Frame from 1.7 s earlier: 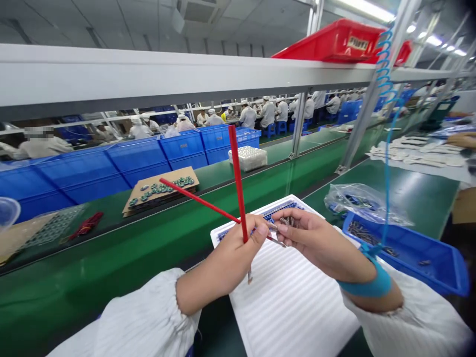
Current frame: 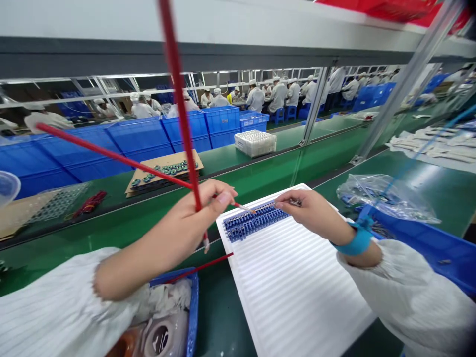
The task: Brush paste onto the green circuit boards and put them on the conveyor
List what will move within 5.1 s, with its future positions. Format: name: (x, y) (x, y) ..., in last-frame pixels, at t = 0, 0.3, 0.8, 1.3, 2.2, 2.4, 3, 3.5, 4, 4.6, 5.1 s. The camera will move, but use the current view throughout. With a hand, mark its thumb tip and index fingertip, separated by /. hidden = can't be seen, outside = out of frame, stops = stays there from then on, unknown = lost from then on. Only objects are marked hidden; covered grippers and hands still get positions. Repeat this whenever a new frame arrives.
thick red paintbrush: (186, 134) (168, 153) (136, 189) (105, 223) (252, 179) (247, 186) (257, 191) (298, 211) (299, 209) (298, 211) (270, 187)
thin red paintbrush: (152, 171) (144, 182) (130, 202) (118, 219) (181, 206) (182, 212) (186, 208) (188, 203) (191, 201) (200, 204) (194, 204)
handful of small metal springs: (293, 202) hidden hidden hidden (254, 226) (243, 233) (252, 234) hidden hidden (268, 230) (271, 223)
right hand: (276, 205)/(275, 207) (254, 220)/(252, 224) (249, 225)/(251, 230) (244, 217)/(245, 218) (239, 226)/(251, 238) (234, 233)/(239, 241) (232, 225)/(245, 246) (238, 233)/(249, 248) (235, 230)/(260, 244) (249, 229)/(263, 247) (256, 221)/(258, 227)

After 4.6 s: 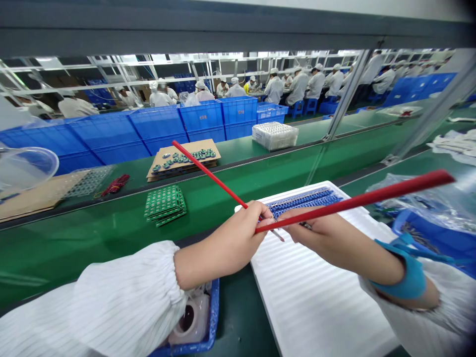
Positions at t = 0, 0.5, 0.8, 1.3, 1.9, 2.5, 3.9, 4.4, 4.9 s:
thick red paintbrush: (342, 206) (309, 178) (234, 129) (213, 141) (204, 148) (196, 149) (276, 141) (160, 156) (167, 160)
thin red paintbrush: (228, 190) (223, 190) (198, 177) (187, 180) (182, 179) (174, 175) (210, 186) (158, 178) (161, 182)
handful of small metal springs: (303, 224) (305, 217) (292, 205) (279, 210) (272, 213) (272, 214) (289, 209) (291, 209) (293, 208)
left hand: (271, 222)/(270, 228) (270, 214)/(266, 224) (250, 193)/(247, 204) (241, 194)/(238, 205) (236, 192)/(235, 203) (234, 188)/(231, 199) (261, 204)/(260, 209) (214, 180)/(217, 190) (218, 185)/(217, 194)
right hand: (282, 221)/(296, 241) (289, 213)/(289, 220) (276, 210)/(282, 212) (275, 214)/(274, 217) (271, 215)/(271, 219) (270, 216)/(269, 220) (268, 205)/(268, 207) (276, 211)/(275, 215) (274, 215)/(275, 221)

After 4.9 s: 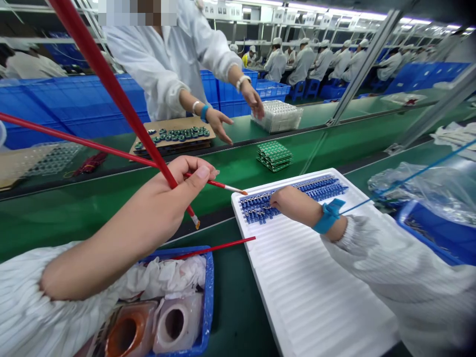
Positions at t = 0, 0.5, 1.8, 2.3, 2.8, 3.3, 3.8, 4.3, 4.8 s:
thick red paintbrush: (134, 121) (205, 109) (353, 184) (424, 231) (345, 167) (352, 180) (323, 169) (275, 190) (197, 121)
thin red paintbrush: (126, 156) (171, 165) (272, 207) (271, 198) (261, 200) (265, 200) (275, 221) (280, 246) (229, 199)
handful of small metal springs: (303, 198) (302, 197) hidden hidden hidden (320, 232) (322, 234) (318, 231) hidden
left hand: (213, 165)/(212, 178) (244, 182)/(237, 194) (325, 237)/(299, 254) (309, 244)/(304, 248) (303, 221)/(292, 234) (320, 229)/(296, 245) (326, 231)/(302, 259) (310, 246)/(310, 275) (269, 192)/(266, 224)
right hand: (274, 203)/(274, 209) (284, 179)/(281, 194) (310, 240)/(324, 266) (304, 238)/(303, 255) (308, 237)/(320, 273) (329, 236)/(313, 249) (333, 240)/(312, 242) (327, 236)/(308, 232) (302, 204)/(295, 208)

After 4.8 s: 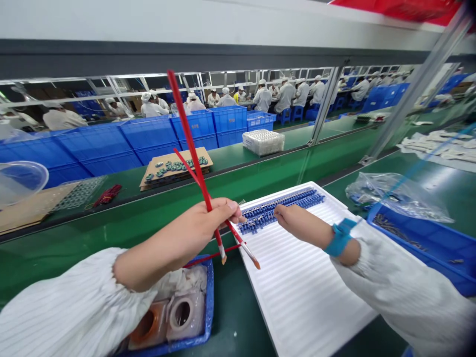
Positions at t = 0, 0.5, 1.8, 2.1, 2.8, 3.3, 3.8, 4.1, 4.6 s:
thick red paintbrush: (197, 167) (166, 169) (174, 174) (188, 169) (229, 177) (181, 177) (185, 179) (186, 179) (190, 178)
thin red paintbrush: (216, 206) (193, 208) (195, 210) (204, 212) (226, 216) (198, 209) (200, 209) stops
left hand: (239, 200)/(241, 221) (214, 204)/(216, 224) (217, 208)/(220, 223) (226, 207)/(225, 229) (250, 214)/(250, 233) (222, 207)/(225, 228) (223, 207)/(226, 226) (223, 206)/(227, 224) (227, 207)/(230, 225)
right hand: (281, 212)/(278, 216) (273, 212)/(271, 214) (268, 215)/(268, 218) (260, 198)/(266, 206) (261, 210)/(263, 214) (271, 211)/(273, 213) (270, 212)/(274, 213) stops

